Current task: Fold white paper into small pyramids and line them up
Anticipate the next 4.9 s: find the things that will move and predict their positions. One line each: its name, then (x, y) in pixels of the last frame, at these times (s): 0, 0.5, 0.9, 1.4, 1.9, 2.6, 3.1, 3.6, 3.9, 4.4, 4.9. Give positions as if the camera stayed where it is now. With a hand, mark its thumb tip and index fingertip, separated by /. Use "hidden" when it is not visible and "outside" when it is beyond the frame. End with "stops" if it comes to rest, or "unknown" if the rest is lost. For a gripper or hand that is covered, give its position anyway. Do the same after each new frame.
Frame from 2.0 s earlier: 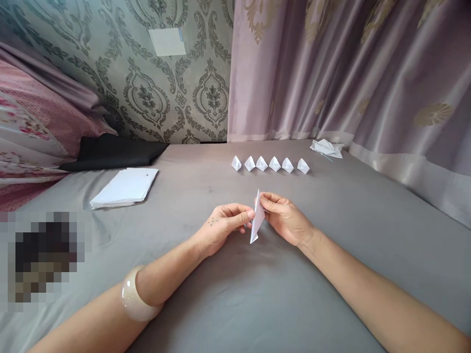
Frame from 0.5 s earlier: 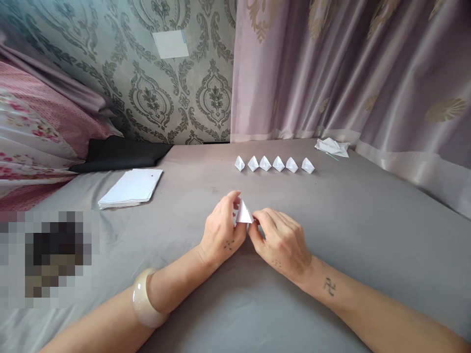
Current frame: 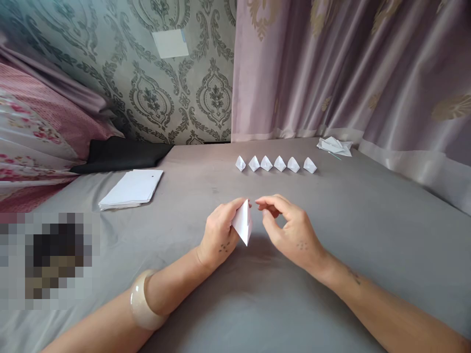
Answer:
white folded origami paper: (243, 222) (248, 233) (258, 224) (261, 221) (256, 213) (263, 225) (259, 215) (257, 215) (252, 216) stops
left hand: (238, 217)/(248, 204) (250, 224)/(246, 213) (247, 219)/(252, 215) (255, 217)/(260, 215) (249, 213)/(253, 206) (260, 214)/(261, 222) (249, 202)/(255, 217) (253, 210)/(251, 219) (248, 211)/(245, 217) (242, 218)/(251, 222) (242, 225)/(248, 226)
right hand: (266, 213)/(255, 208) (258, 212)/(251, 216) (264, 204)/(261, 214) (263, 203)/(260, 216) (260, 211)/(258, 217) (259, 210)/(254, 215) (261, 208)/(256, 216) (260, 210)/(257, 213) (259, 214)/(258, 209) (265, 221)/(250, 223) (270, 227)/(250, 226)

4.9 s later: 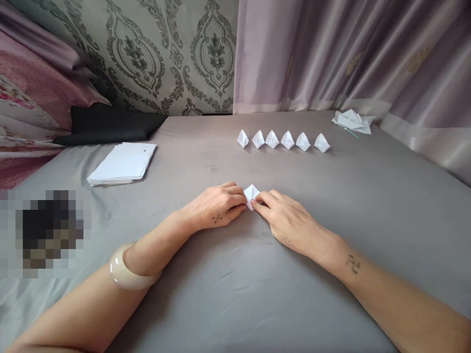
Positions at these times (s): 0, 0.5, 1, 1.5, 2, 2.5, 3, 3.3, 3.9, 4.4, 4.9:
left hand: (243, 206)/(249, 207) (248, 205)/(249, 205) (244, 198)/(246, 204) (244, 194)/(242, 199) (243, 191)/(241, 198) (243, 191)/(239, 198) (242, 191)/(247, 191) (242, 194)/(252, 200) (227, 192)/(239, 196) (241, 191)/(239, 196) (242, 192)/(239, 194)
right hand: (274, 209)/(252, 207) (260, 206)/(254, 203) (260, 200)/(255, 205) (262, 193)/(263, 204) (262, 192)/(266, 205) (262, 192)/(268, 204) (264, 192)/(271, 197) (274, 186)/(266, 184) (251, 208)/(249, 194) (251, 208)/(248, 194) (254, 195)/(256, 206)

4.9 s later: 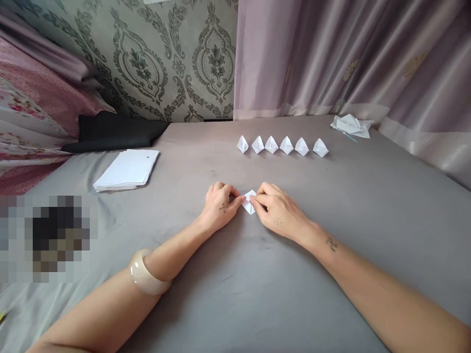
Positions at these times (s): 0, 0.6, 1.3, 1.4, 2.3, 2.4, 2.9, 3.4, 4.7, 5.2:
white folded origami paper: (249, 202) (256, 208) (241, 209) (246, 192) (253, 197) (253, 198) (250, 197) (250, 195) (251, 195) (247, 197)
left hand: (242, 197)/(239, 200) (248, 201)/(243, 204) (250, 192)/(246, 200) (251, 191)/(250, 194) (244, 199)/(245, 203) (245, 202)/(244, 206) (242, 198)/(241, 204) (242, 197)/(238, 203) (242, 204)/(252, 203) (230, 206)/(233, 213)
right hand: (254, 200)/(256, 211) (255, 200)/(251, 195) (248, 208)/(248, 211) (252, 198)/(251, 200) (263, 198)/(258, 204) (262, 201)/(257, 206) (259, 196)/(260, 205) (258, 195)/(262, 203) (265, 202)/(249, 200) (250, 212)/(245, 201)

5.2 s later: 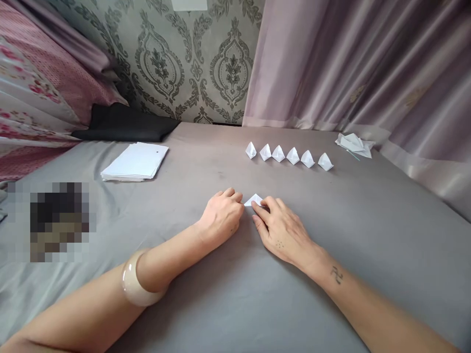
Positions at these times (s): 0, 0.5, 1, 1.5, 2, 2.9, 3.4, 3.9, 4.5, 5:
white folded origami paper: (254, 201) (255, 199) (253, 201) (256, 204) (254, 206) (264, 197) (269, 199) (269, 211) (270, 207) (266, 201)
left hand: (236, 208)/(238, 216) (241, 207)/(249, 210) (237, 204)/(247, 209) (238, 202)/(247, 209) (250, 214)/(255, 200) (266, 201)/(257, 201) (267, 205)/(261, 205) (267, 208)/(264, 212) (272, 217)/(263, 215) (268, 207)/(263, 192)
right hand: (256, 216)/(251, 205) (257, 216)/(254, 207) (257, 204)/(253, 204) (260, 200)/(255, 200) (260, 209)/(256, 210) (271, 201)/(269, 200) (273, 202)/(268, 203) (274, 217)/(269, 214) (276, 214)/(273, 215) (273, 205)/(276, 191)

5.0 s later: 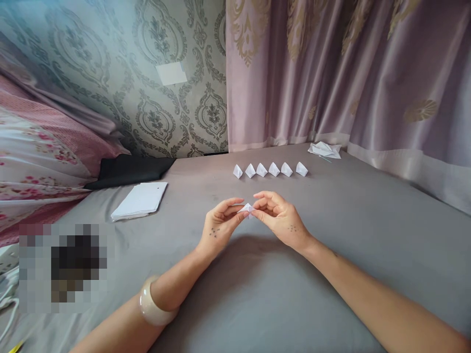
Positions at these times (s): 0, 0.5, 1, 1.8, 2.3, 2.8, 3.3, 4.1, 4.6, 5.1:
white folded origami paper: (247, 209) (246, 220) (243, 217) (248, 219) (247, 220) (249, 226) (250, 228) (251, 212) (250, 218) (249, 219)
left hand: (249, 213)/(245, 203) (247, 209)/(244, 217) (246, 212)/(237, 217) (250, 223)/(253, 218) (246, 222)/(248, 219) (240, 226)/(248, 223) (240, 230)/(251, 226) (248, 218)/(245, 218) (244, 221)/(249, 222) (242, 223)/(247, 226)
right hand: (253, 211)/(254, 199) (247, 214)/(248, 227) (249, 221)/(245, 216) (254, 217)/(247, 219) (255, 217)/(248, 218) (261, 221)/(253, 224) (259, 228)/(258, 233) (255, 218)/(257, 217) (258, 219)/(254, 225) (264, 223)/(251, 223)

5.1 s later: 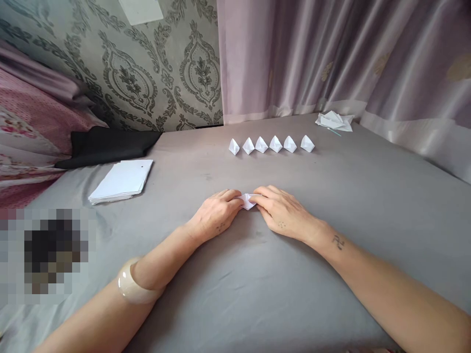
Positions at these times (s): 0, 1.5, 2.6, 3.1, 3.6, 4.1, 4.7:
white folded origami paper: (247, 201) (241, 188) (241, 196) (244, 194) (241, 187) (238, 190) (247, 191)
left hand: (239, 206)/(244, 208) (239, 187)/(239, 188) (237, 188)/(235, 193) (243, 191)/(243, 196) (244, 192)/(244, 192) (235, 183)/(236, 186) (241, 187)/(238, 183)
right hand: (263, 205)/(249, 205) (242, 197)/(241, 199) (238, 201)/(238, 201) (241, 204)/(245, 210) (241, 202)/(245, 212) (238, 203)/(241, 217) (251, 204)/(246, 207)

